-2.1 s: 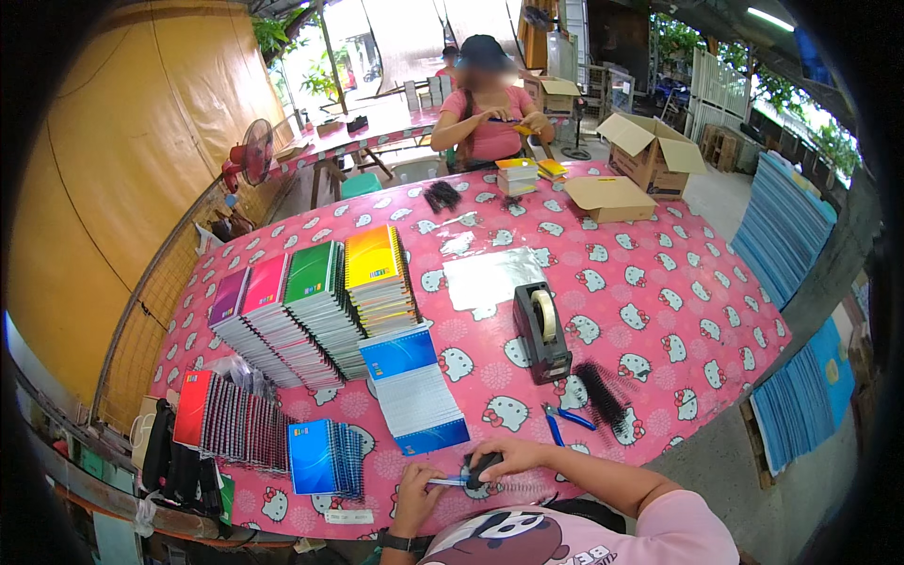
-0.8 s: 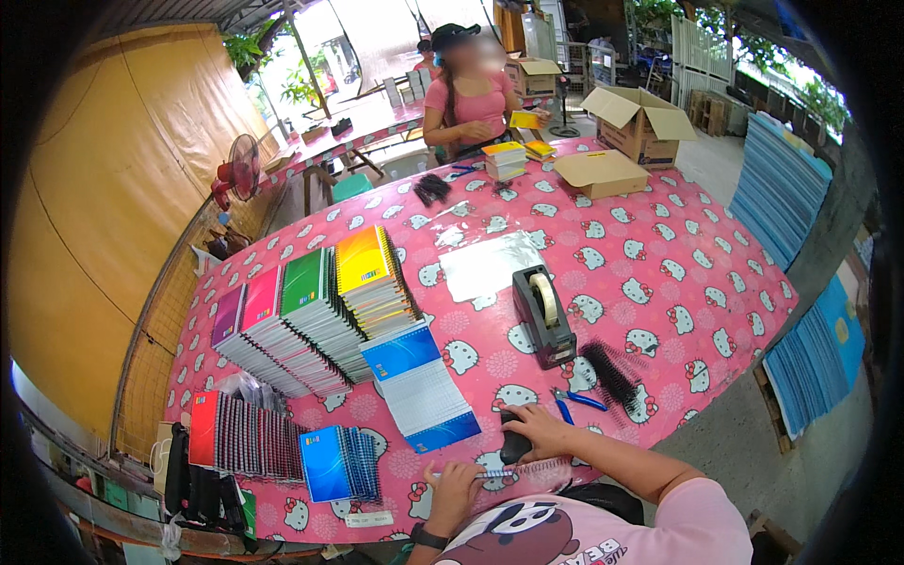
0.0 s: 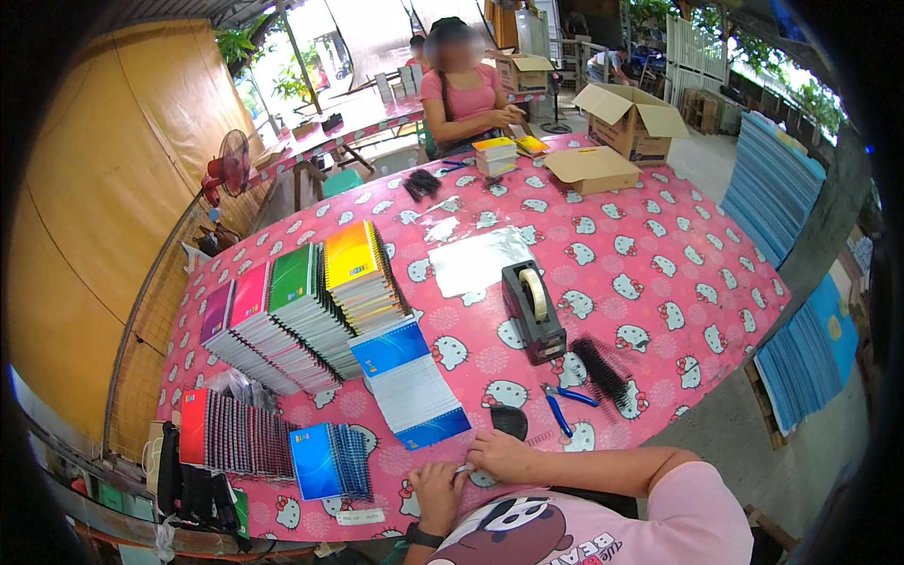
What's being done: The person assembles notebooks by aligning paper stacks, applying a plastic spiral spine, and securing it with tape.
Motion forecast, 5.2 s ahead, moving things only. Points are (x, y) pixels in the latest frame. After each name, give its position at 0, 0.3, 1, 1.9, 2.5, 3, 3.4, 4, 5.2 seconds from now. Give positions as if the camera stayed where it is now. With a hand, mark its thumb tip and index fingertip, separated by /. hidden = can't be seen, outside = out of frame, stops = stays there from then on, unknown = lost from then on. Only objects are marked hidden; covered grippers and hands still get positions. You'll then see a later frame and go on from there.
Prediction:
blue notebook: (460, 470) (460, 470) (453, 465) (469, 458) (448, 469) (450, 460) (445, 458) (445, 444) (452, 445)
black spiral coil: (520, 446) (522, 447) hidden hidden hidden hidden hidden (461, 417) hidden
left hand: (467, 474)/(459, 466) (465, 475)/(456, 469) (457, 469)/(451, 462) (467, 462)/(464, 456) (447, 473)/(442, 466) (453, 466)/(446, 459) (441, 460)/(429, 447) (432, 432)/(417, 426) (459, 443)/(449, 436)
right hand: (478, 468)/(471, 459) (476, 471)/(459, 459) (469, 468)/(458, 458) (480, 455)/(474, 446) (461, 469)/(455, 460) (460, 461)/(459, 451) (458, 450)/(459, 440) (467, 424)/(462, 414) (469, 436)/(464, 427)

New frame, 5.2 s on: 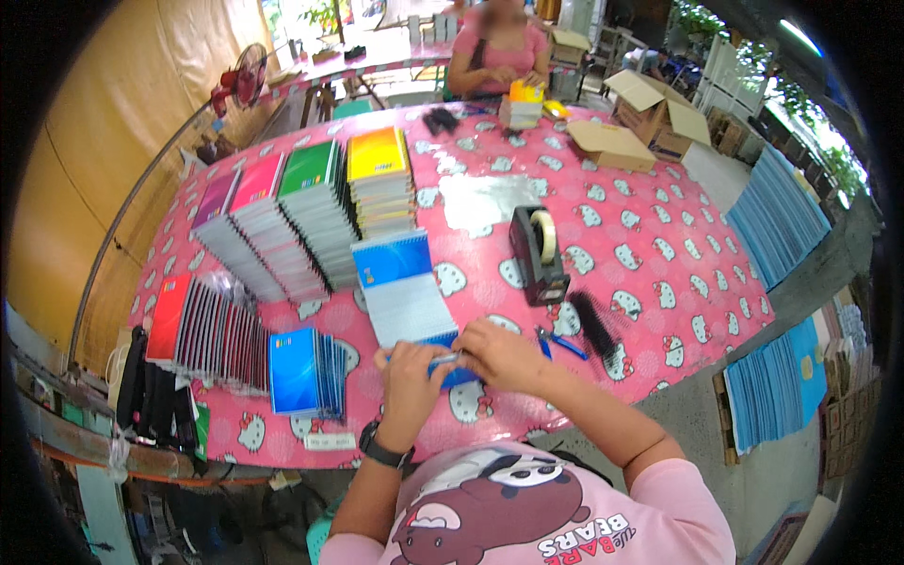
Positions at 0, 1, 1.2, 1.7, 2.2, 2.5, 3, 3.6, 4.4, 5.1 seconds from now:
blue notebook: (445, 367) (442, 411) (446, 399) (443, 362) (435, 342) (445, 353) (458, 357) (444, 353) (444, 399) (441, 384)
black spiral coil: hidden (495, 384) (490, 376) (471, 348) (482, 329) (481, 331) (486, 339) (486, 346) (486, 356) (490, 353)
left hand: (453, 366)/(444, 356) (442, 401)/(436, 388) (439, 397)/(433, 381) (438, 377)/(432, 358) (446, 366)/(449, 340) (474, 380)/(456, 340) (491, 384)/(462, 347) (489, 383)/(461, 359) (433, 367)/(455, 362) (397, 362)/(402, 358)
right hand: (465, 360)/(461, 349) (453, 398)/(451, 385) (455, 388)/(454, 377) (461, 359)/(458, 343) (468, 335)/(468, 320) (468, 341)/(470, 326) (475, 355)/(478, 336) (473, 362)/(477, 347) (469, 374)/(469, 354) (468, 370)/(466, 350)

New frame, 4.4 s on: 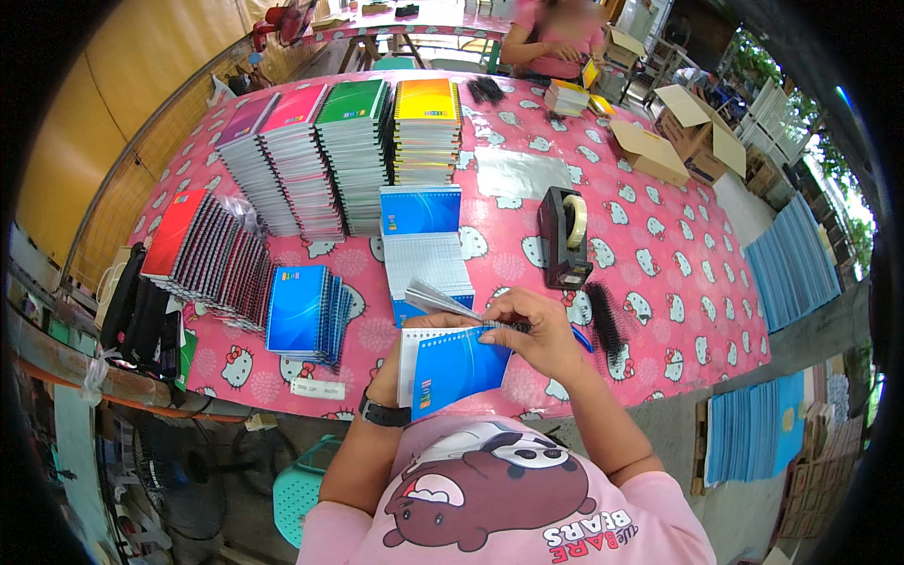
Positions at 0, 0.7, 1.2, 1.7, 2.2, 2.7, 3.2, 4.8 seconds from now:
blue notebook: (455, 362) (452, 347) (440, 355) (438, 352) (449, 359) (448, 368) (435, 368) (483, 326)
black rubber pad: (514, 327) (514, 327) (514, 327) (514, 327) (503, 336) (503, 334) (480, 355) hidden
black spiral coil: (508, 325) (512, 323) (512, 335) (512, 348) (513, 361) (513, 361) (508, 381) (511, 298)
left hand: (450, 326)/(472, 326) (409, 316)/(415, 313) (433, 361)/(432, 349) (443, 363)/(434, 351) (450, 370)/(448, 353) (449, 375)/(442, 347) (431, 373)/(421, 355) (467, 307)/(468, 292)
right hand: (485, 340)/(490, 320) (485, 337)/(486, 316) (448, 358)/(451, 346) (446, 362)/(441, 344) (478, 339)/(479, 310) (492, 359)/(491, 327) (478, 380)/(459, 365) (489, 318)/(495, 285)

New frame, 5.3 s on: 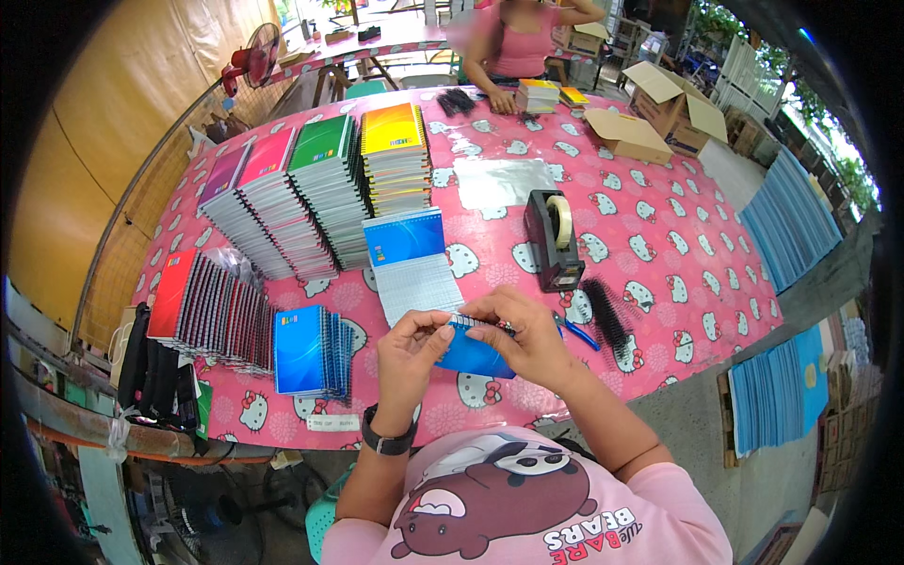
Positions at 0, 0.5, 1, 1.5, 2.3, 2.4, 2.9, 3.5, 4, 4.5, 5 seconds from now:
blue notebook: (469, 349) (483, 347) (527, 369) (513, 393) (450, 375) (449, 377) (444, 363) (450, 381) (276, 335) (296, 340) (299, 352)
black spiral coil: (477, 325) (508, 333) (567, 355) (538, 381) (460, 360) (457, 361) (444, 345) (440, 356) (304, 333) (324, 337) (323, 348)
left hand: (449, 330)/(445, 319) (473, 342)/(468, 332) (527, 362)/(515, 355) (507, 383)/(494, 377) (442, 363)/(429, 358) (440, 365)/(428, 360) (434, 351)/(419, 341) (428, 364)/(421, 354) (257, 369)/(255, 367) (326, 357)/(295, 339) (285, 391)/(267, 368)
right hand: (473, 333)/(467, 310) (481, 346)/(483, 321) (530, 367)/(535, 348) (513, 384)/(516, 370) (446, 365)/(450, 351) (445, 367)/(450, 353) (437, 358)/(438, 336) (452, 381)/(452, 361) (471, 346)/(469, 329) (466, 256)/(467, 242) (363, 300)/(353, 291)

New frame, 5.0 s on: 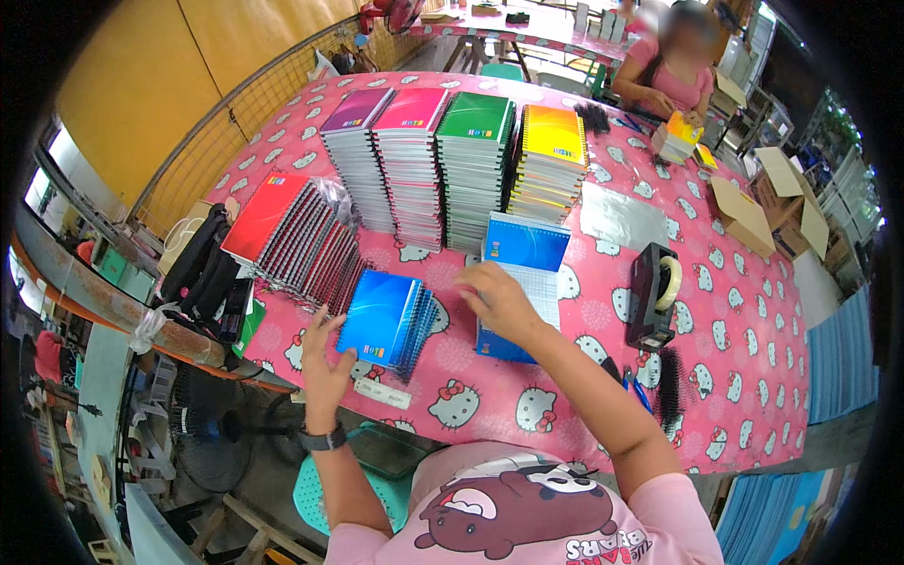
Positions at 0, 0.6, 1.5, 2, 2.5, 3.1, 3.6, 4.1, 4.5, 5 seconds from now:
blue notebook: (525, 243) (525, 243) (526, 243) (521, 334) (494, 378) (513, 389) (513, 388) (512, 386) (520, 385) (520, 387)
black spiral coil: hidden hidden hidden hidden hidden hidden (668, 379) (699, 352) (565, 387) (567, 401)
left hand: (350, 350)/(339, 320) (356, 362)/(346, 342) (405, 342)/(393, 314) (487, 350)/(465, 307) (485, 384)/(477, 369) (509, 396)/(516, 387) (515, 397)/(516, 386) (514, 394)/(518, 387) (523, 393)/(525, 384) (523, 394)/(525, 383)
right hand: (465, 290)/(459, 278) (419, 292)/(413, 288) (550, 243)/(564, 240) (560, 339)/(566, 331) (522, 371)/(521, 364) (615, 359)/(616, 351) (671, 368)/(676, 360) (685, 361)/(690, 349) (561, 396)/(557, 381) (554, 399)/(548, 381)

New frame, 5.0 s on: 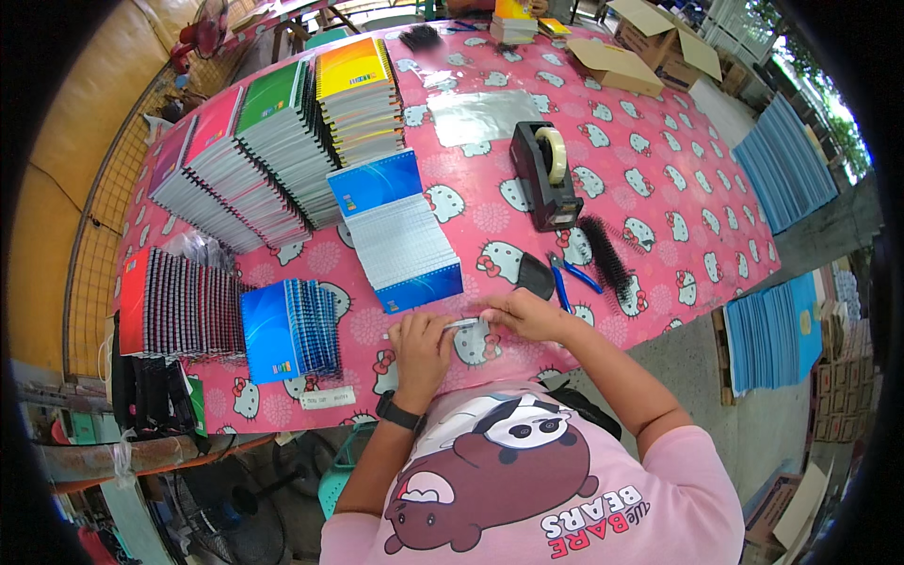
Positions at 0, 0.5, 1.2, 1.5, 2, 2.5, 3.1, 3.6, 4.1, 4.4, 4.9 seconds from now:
black rubber pad: (534, 277) (528, 287) (518, 288) (502, 318) (485, 329) (467, 328) (463, 333) (457, 325) (454, 318) (513, 292) (536, 287)
blue notebook: (446, 326) (433, 333) (432, 332) (431, 335) (439, 340) (425, 334) (439, 343) (453, 343) (454, 345) (457, 344) (455, 335)
black spiral coil: (503, 318) (508, 345) (508, 345) (508, 345) (512, 341) (492, 343) (478, 352) (476, 347) (460, 340) (461, 335) (454, 319)
left hand: (455, 331)/(451, 320) (479, 343)/(475, 327) (480, 348)/(472, 333) (464, 346)/(452, 333) (461, 350)/(447, 320) (423, 336)/(393, 304) (419, 344)/(413, 329) (422, 342)/(420, 325) (420, 341)/(418, 323) (420, 335)/(424, 323) (440, 324)/(437, 308)
right hand: (489, 321)/(475, 306) (515, 290)/(519, 246) (521, 306)/(510, 284) (513, 328)/(491, 317) (494, 341)/(481, 324) (476, 342)/(462, 328) (470, 342)/(453, 328) (465, 331)/(452, 315) (460, 336)/(446, 315) (512, 322)/(509, 285) (453, 330)/(446, 302)

